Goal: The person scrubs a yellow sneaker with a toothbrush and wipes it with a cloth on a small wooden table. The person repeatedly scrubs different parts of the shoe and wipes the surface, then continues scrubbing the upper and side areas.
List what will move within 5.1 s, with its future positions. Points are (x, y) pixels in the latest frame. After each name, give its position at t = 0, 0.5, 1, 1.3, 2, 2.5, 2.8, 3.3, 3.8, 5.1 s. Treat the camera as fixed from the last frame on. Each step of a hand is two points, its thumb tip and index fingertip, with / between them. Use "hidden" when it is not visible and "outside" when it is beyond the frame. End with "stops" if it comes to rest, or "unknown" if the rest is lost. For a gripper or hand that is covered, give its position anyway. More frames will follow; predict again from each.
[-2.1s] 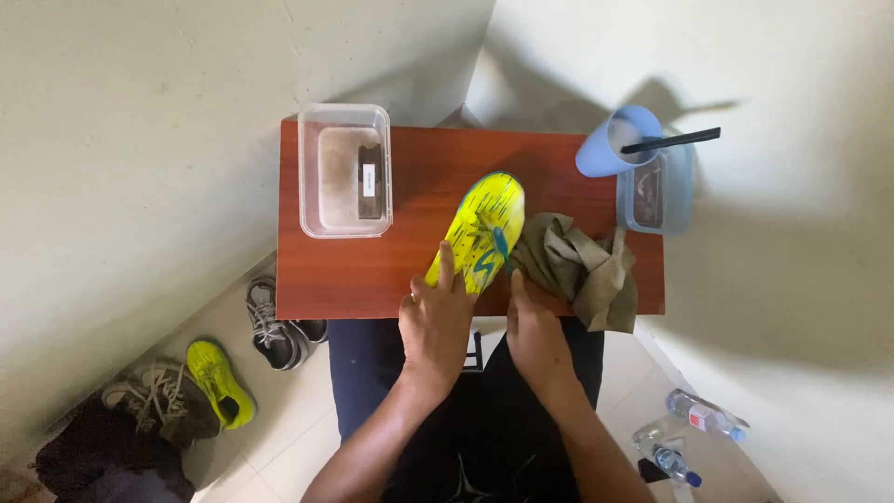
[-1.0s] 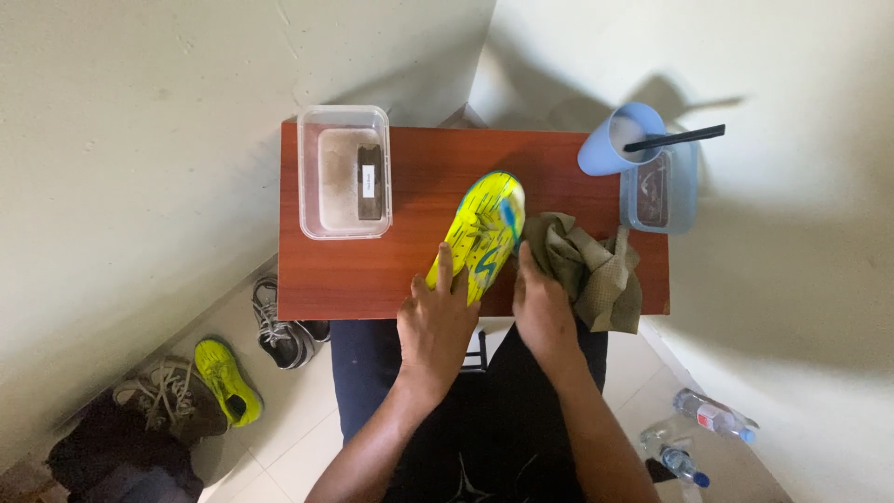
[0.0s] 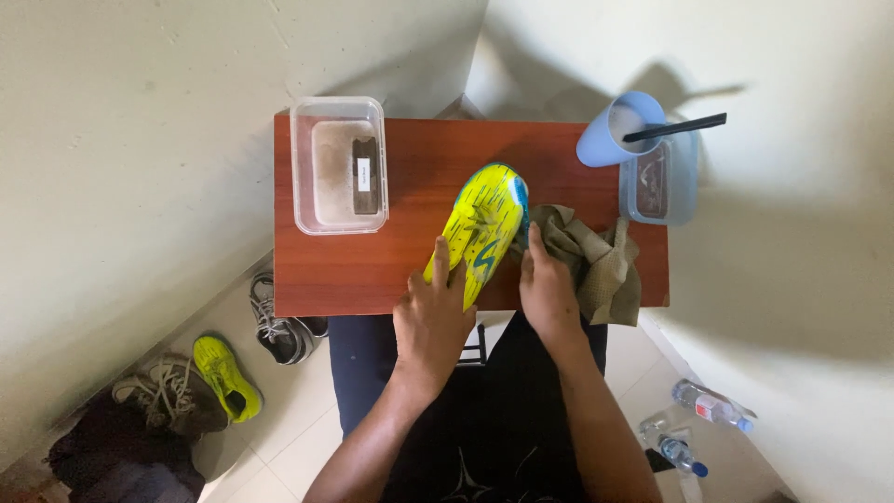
blue toothbrush: (528, 224) (505, 280) (530, 246) (530, 244) (509, 243) (509, 237) (525, 222) (518, 235) (520, 256) (523, 231)
right hand: (528, 258)/(532, 225) (503, 308)/(508, 275) (530, 279)/(533, 252) (528, 275)/(531, 249) (514, 283)/(515, 246) (516, 280)/(515, 238) (533, 262)/(531, 226) (524, 269)/(520, 237) (532, 291)/(526, 258) (530, 273)/(529, 233)

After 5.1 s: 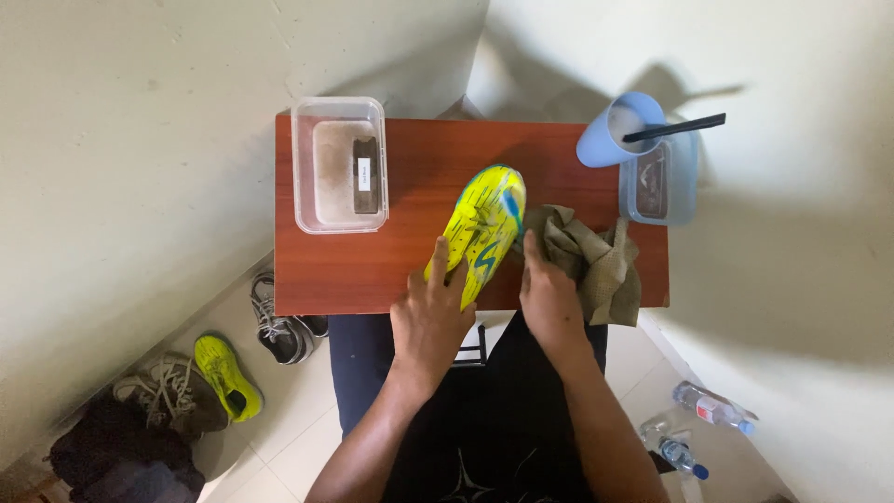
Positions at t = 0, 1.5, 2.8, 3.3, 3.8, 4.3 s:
yellow sneaker: (472, 242) (468, 243) (454, 246) (474, 244) (473, 247) (469, 250)
blue toothbrush: (522, 232) (522, 244) (497, 285) (530, 215) (523, 268) (561, 218)
left hand: (468, 305)/(462, 264) (469, 301)/(454, 259) (444, 301)/(432, 241) (471, 306)/(460, 271) (473, 305)/(462, 269) (464, 299)/(452, 255)
right hand: (529, 274)/(529, 234) (525, 277)/(531, 244) (517, 316)/(504, 280) (536, 251)/(534, 214) (537, 299)/(531, 268) (575, 240)/(577, 228)

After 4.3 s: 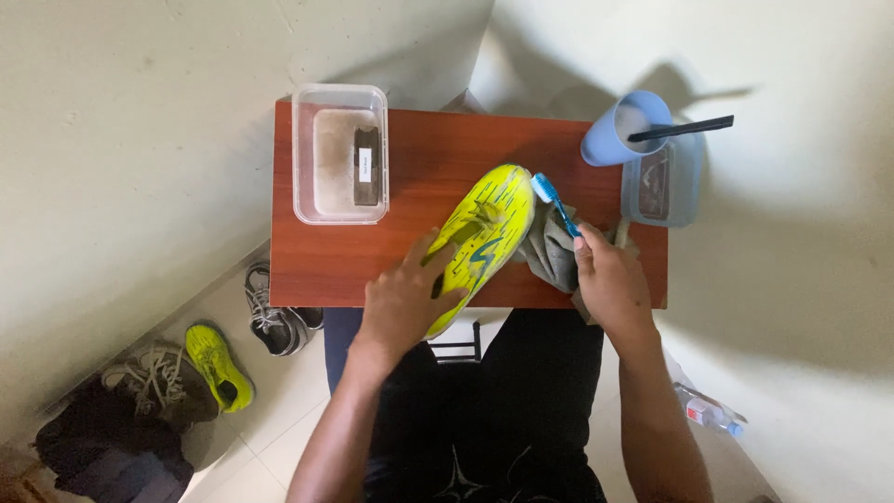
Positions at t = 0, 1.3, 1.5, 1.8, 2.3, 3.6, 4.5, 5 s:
blue toothbrush: (564, 215) (536, 244) (496, 281) (518, 264) (501, 295) (481, 304) (526, 258) (543, 257)
left hand: (464, 294)/(453, 249) (445, 287)/(440, 231) (449, 285)/(440, 233) (455, 293)/(445, 242) (462, 304)/(451, 255) (455, 311)/(451, 262) (464, 301)/(470, 267) (467, 311)/(467, 270)
right hand: (578, 238)/(580, 226) (550, 270)/(549, 249) (521, 310)/(514, 291) (534, 296)/(530, 278) (511, 312)/(502, 295) (513, 318)/(493, 300) (540, 287)/(536, 261) (557, 287)/(557, 263)

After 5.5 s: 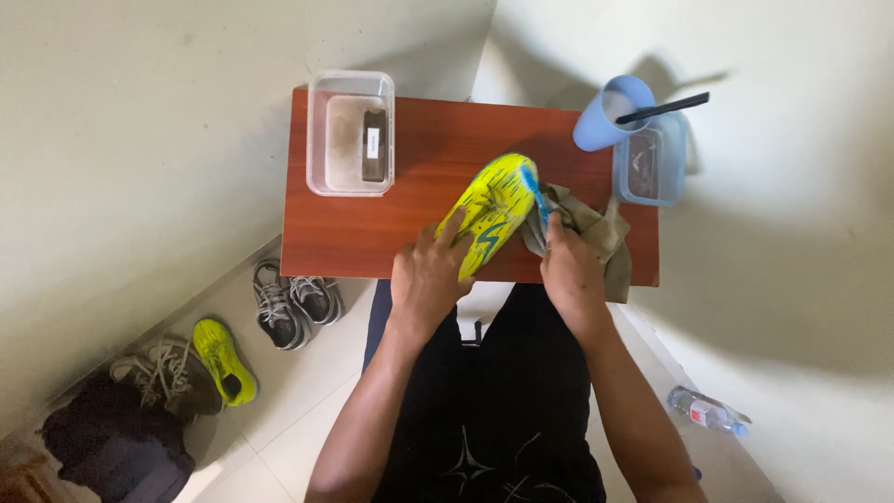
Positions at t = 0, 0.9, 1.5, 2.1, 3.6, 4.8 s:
yellow sneaker: (481, 224) (479, 220) (480, 219) (479, 218) (486, 219) (448, 205)
blue toothbrush: (543, 208) (536, 198) (525, 208) (539, 192) (532, 212) (478, 205)
left hand: (469, 278)/(470, 241) (468, 275)/(467, 237) (470, 274)/(467, 238) (469, 274)/(465, 238) (470, 270)/(465, 238) (451, 263)/(448, 227)
right hand: (554, 245)/(556, 213) (542, 246)/(541, 198) (531, 253)/(529, 210) (542, 234)/(546, 197) (535, 253)/(537, 214) (496, 251)/(486, 209)

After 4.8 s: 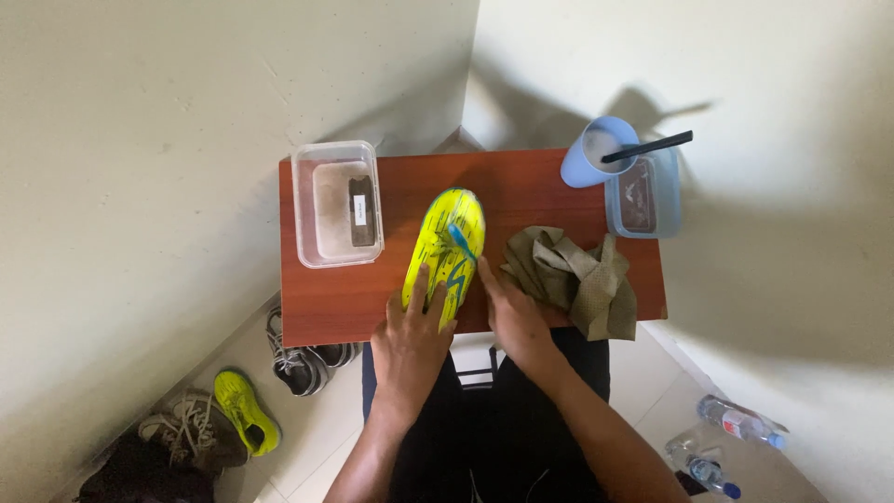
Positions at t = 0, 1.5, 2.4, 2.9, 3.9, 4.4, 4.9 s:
blue toothbrush: (474, 256) (485, 235) (490, 237) (491, 258) (472, 311) (466, 319) (496, 290)
right hand: (495, 301)/(482, 260) (492, 272)/(487, 233) (493, 265)/(495, 232) (493, 291)/(496, 260) (482, 348)/(479, 310) (482, 343)/(470, 313) (496, 314)/(500, 282)

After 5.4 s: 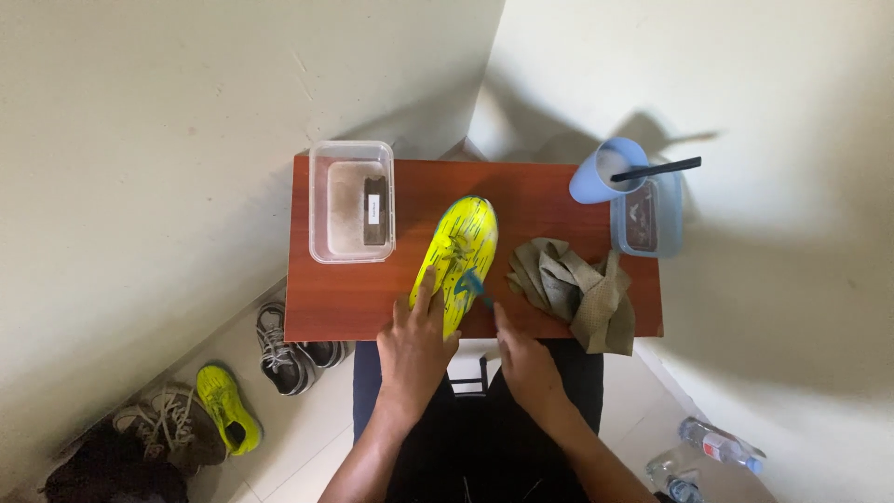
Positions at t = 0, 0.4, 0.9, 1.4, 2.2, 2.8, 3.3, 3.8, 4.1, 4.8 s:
blue toothbrush: (490, 303) (510, 270) (492, 254) (504, 237) (514, 292) (598, 258) (666, 212) (635, 183) stops
olive-grey cloth: (574, 291) (574, 291) (574, 291) (574, 291) (574, 291) (574, 291) (591, 281) (585, 287) (587, 286) (591, 278)
left hand: (453, 331)/(435, 289) (455, 332)/(441, 289) (455, 330)/(444, 289) (455, 329)/(444, 287) (465, 329)/(448, 287) (574, 318)/(570, 280) (619, 299)/(618, 267) (601, 302)/(605, 272) (596, 280)/(601, 279) (598, 277)/(601, 257)
right hand: (499, 341)/(498, 304) (521, 309)/(515, 271) (505, 297)/(497, 258) (509, 272)/(508, 238) (522, 315)/(520, 288) (604, 288)/(607, 282) (676, 240)/(676, 227) (663, 198)/(668, 173) (660, 209)/(696, 175) (605, 276)/(605, 281)

